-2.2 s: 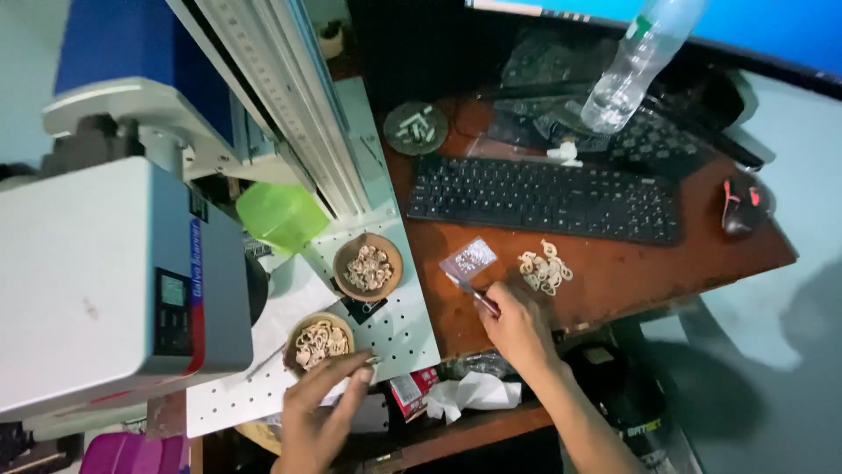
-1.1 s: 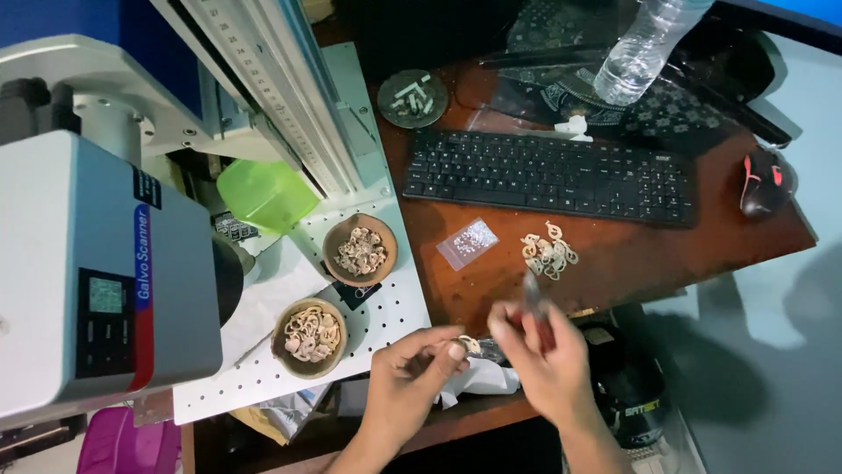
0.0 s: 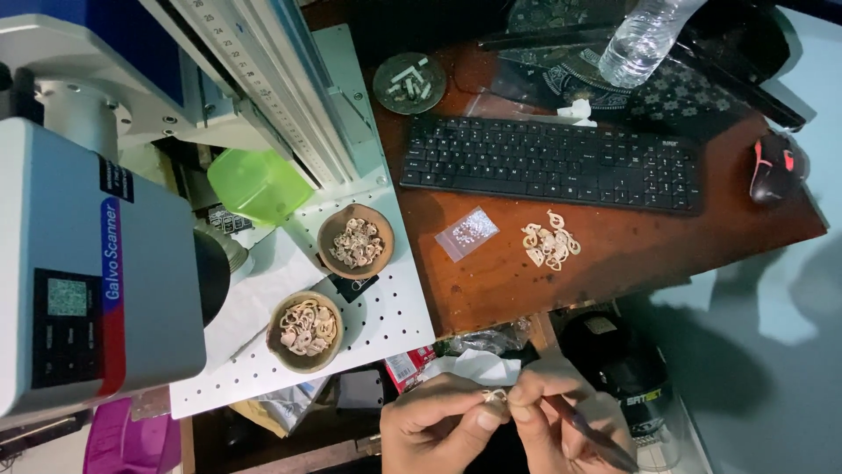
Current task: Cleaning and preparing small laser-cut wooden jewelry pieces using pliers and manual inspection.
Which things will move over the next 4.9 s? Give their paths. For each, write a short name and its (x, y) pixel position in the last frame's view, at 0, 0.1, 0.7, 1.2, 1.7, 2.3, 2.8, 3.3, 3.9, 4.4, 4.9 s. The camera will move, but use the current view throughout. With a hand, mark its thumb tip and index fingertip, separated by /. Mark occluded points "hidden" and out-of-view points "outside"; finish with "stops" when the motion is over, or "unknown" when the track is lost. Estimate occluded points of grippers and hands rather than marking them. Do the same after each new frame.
red-handled pliers: (585, 429) (582, 433) (578, 443) (584, 445) (584, 449) (589, 409) (586, 389) (558, 373) (533, 370) (539, 395) (556, 454)
small laser-cut wooden pendant: (495, 395) (495, 400) (501, 408) (505, 411) (505, 411) (506, 411) (500, 411) (496, 403) (487, 433) (477, 439) (470, 458)
left hand: (497, 409)/(493, 393) (500, 411)/(494, 394) (506, 420)/(503, 399) (508, 424)/(508, 405) (507, 422)/(510, 404) (509, 420)/(509, 406) (506, 404)/(514, 427) (497, 409)/(498, 399) (496, 453)/(486, 404) (496, 462)/(492, 423) outside/(457, 431)
right hand: (520, 396)/(561, 451) (524, 396)/(561, 457) (527, 407)/(545, 415) (530, 412)/(548, 427) (531, 412)/(561, 432) (526, 415)/(591, 446) (518, 418)/(538, 415) (511, 404)/(555, 418) (495, 420)/(548, 422) (527, 399)/(508, 426) (549, 450)/(585, 467)

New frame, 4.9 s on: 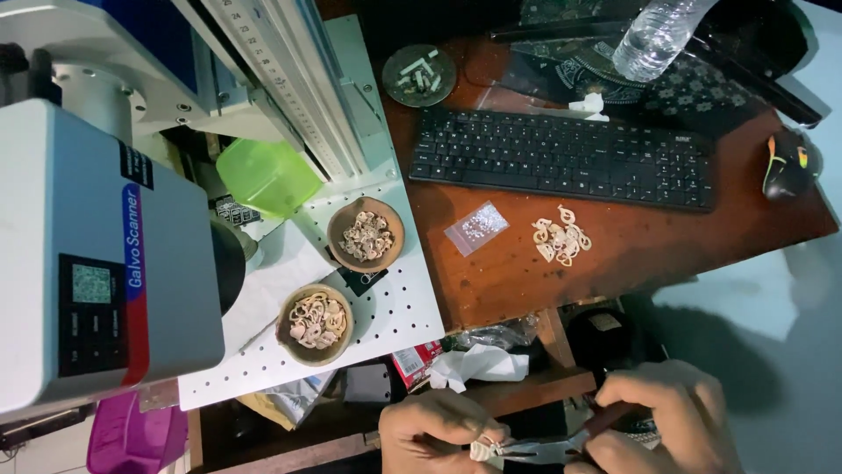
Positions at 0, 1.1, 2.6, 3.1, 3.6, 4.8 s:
red-handled pliers: (568, 448) (581, 458) (583, 462) (594, 467) stops
small laser-cut wooden pendant: (484, 450) (494, 464) (499, 467) (506, 473) outside (502, 466)
left hand: (487, 467)/(471, 423) outside/(484, 442) outside/(490, 442) outside/(497, 450) outside/(502, 462) (494, 464)/(511, 429)
right hand: (562, 443)/(598, 461) (620, 443)/(628, 400) (620, 453)/(630, 410) (622, 456)/(630, 415) (628, 461)/(633, 414) outside/(645, 473)

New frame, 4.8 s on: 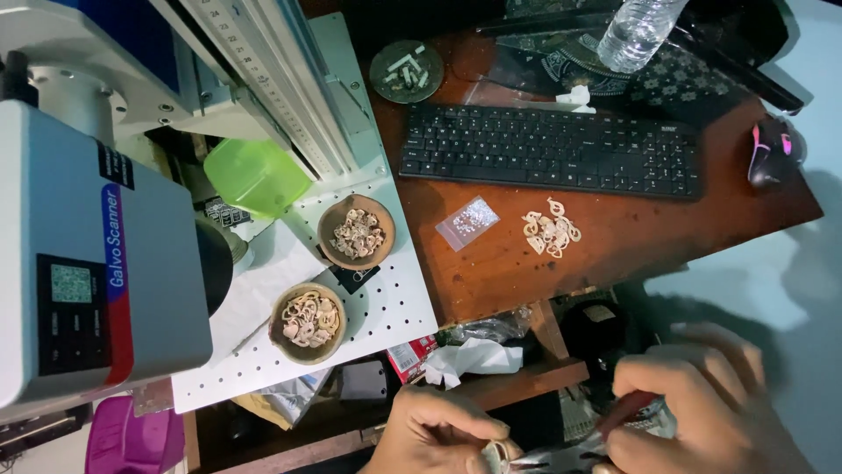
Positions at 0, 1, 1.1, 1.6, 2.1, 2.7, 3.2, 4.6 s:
red-handled pliers: (585, 450) (592, 450) (592, 451) (591, 453) (590, 456) (584, 453) (591, 449) (612, 461)
left hand: (487, 455)/(504, 420) (496, 471)/(511, 436) (496, 472)/(514, 441) (497, 466)/(515, 440) (499, 467)/(517, 443) (494, 451)/(515, 430) outside/(513, 439) outside/(525, 460)
right hand: (579, 463)/(636, 459) (621, 419)/(613, 406) (620, 414)/(617, 408) (619, 422)/(612, 404) (612, 426)/(611, 413) (608, 427)/(611, 404) (614, 430)/(612, 401) (594, 459)/(618, 424)

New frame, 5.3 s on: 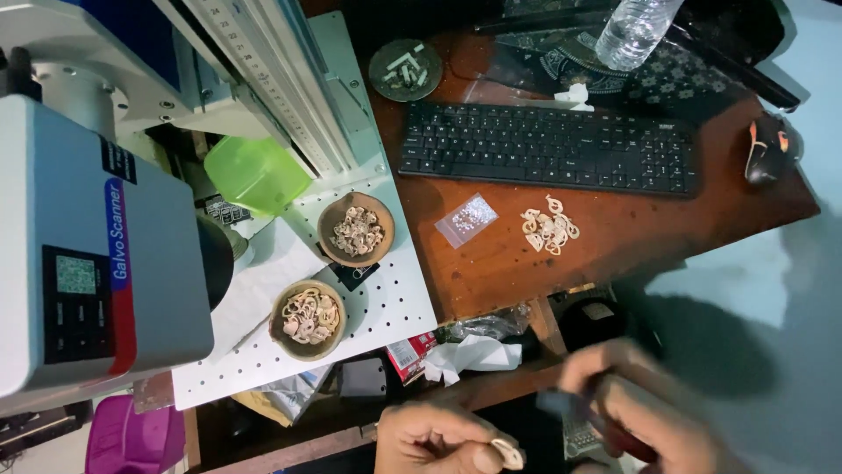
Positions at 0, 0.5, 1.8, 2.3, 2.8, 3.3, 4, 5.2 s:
red-handled pliers: (592, 419) (580, 413) (555, 387) (557, 398) (555, 396) (534, 384) (518, 380) (568, 359)
small laser-cut wooden pendant: (508, 453) (512, 447) (489, 392) (492, 397) (491, 400) (490, 367) (483, 368) (505, 383)
left hand: (496, 456)/(497, 430) (493, 446)/(492, 396) (488, 388)/(495, 383) (490, 402)/(492, 393) (490, 393)/(498, 418) (485, 372)/(495, 363) (487, 361)/(499, 391) (499, 381)/(506, 387)
right hand: (568, 448)/(568, 423) (526, 444)/(526, 429) (557, 399)/(578, 407) (559, 403)/(580, 412) (563, 403)/(588, 419) (556, 393)/(548, 401) (547, 393)/(526, 391) (516, 376)/(517, 373)

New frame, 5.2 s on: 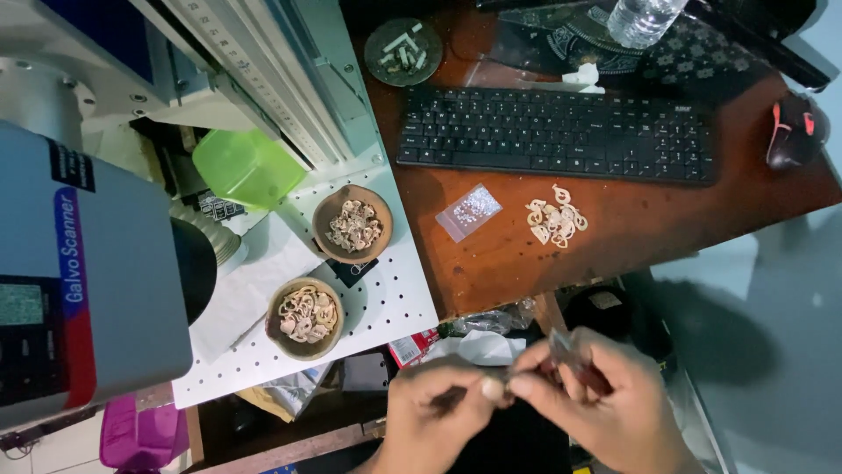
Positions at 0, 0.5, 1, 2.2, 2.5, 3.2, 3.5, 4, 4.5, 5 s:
red-handled pliers: (574, 362) (566, 220) (519, 244) (470, 246) (502, 240) (514, 246) (530, 241) (532, 243) (529, 253) (540, 248)
small laser-cut wooden pendant: (507, 387) (550, 232) hidden hidden hidden hidden hidden hidden hidden hidden
small laser-cut wooden pendant: hidden hidden hidden (438, 310) (441, 301) (447, 297) (463, 292) (488, 279) stops
left hand: (501, 386)/(508, 392) (443, 357)/(444, 321) (307, 332)/(305, 307) (429, 312)/(437, 314) (436, 301)/(441, 304) (438, 297)/(438, 291) (459, 296)/(467, 279) (486, 283)/(491, 276) (478, 289)/(494, 279) (478, 292)/(484, 250)
right hand: (519, 379)/(520, 375) (554, 235)/(572, 251) (501, 264)/(505, 257) (475, 263)/(484, 252) (495, 259)/(502, 262) (496, 262)/(501, 263) (502, 262)/(503, 255) (496, 274)/(507, 262) (497, 283)/(499, 270) (499, 278)/(514, 265)

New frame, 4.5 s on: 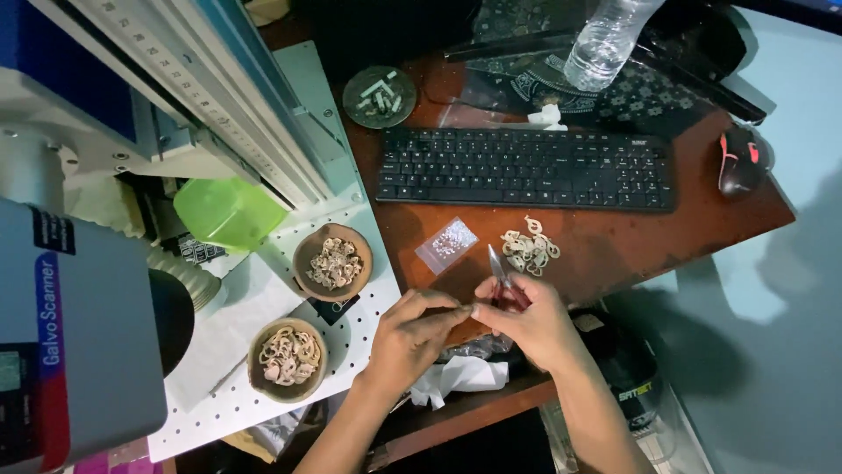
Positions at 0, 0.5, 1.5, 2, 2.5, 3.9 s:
red-handled pliers: (505, 282) (515, 276) (606, 243) (604, 246) (600, 248) (528, 276)
small laser-cut wooden pendant: (470, 309) (470, 306) (558, 253) (554, 253) (553, 253) hidden
small laser-cut wooden pendant: hidden hidden hidden hidden (431, 349) (484, 308)
left hand: (457, 320)/(471, 310) (457, 322)/(460, 281) (291, 380)/(291, 351) (287, 368)/(290, 354) (420, 349)/(438, 338) (315, 408)/(279, 377)
right hand: (476, 312)/(478, 299) (478, 308)/(491, 294) (562, 251)/(574, 243) (558, 256)/(569, 247) (554, 258)/(564, 250) (493, 302)/(502, 293)

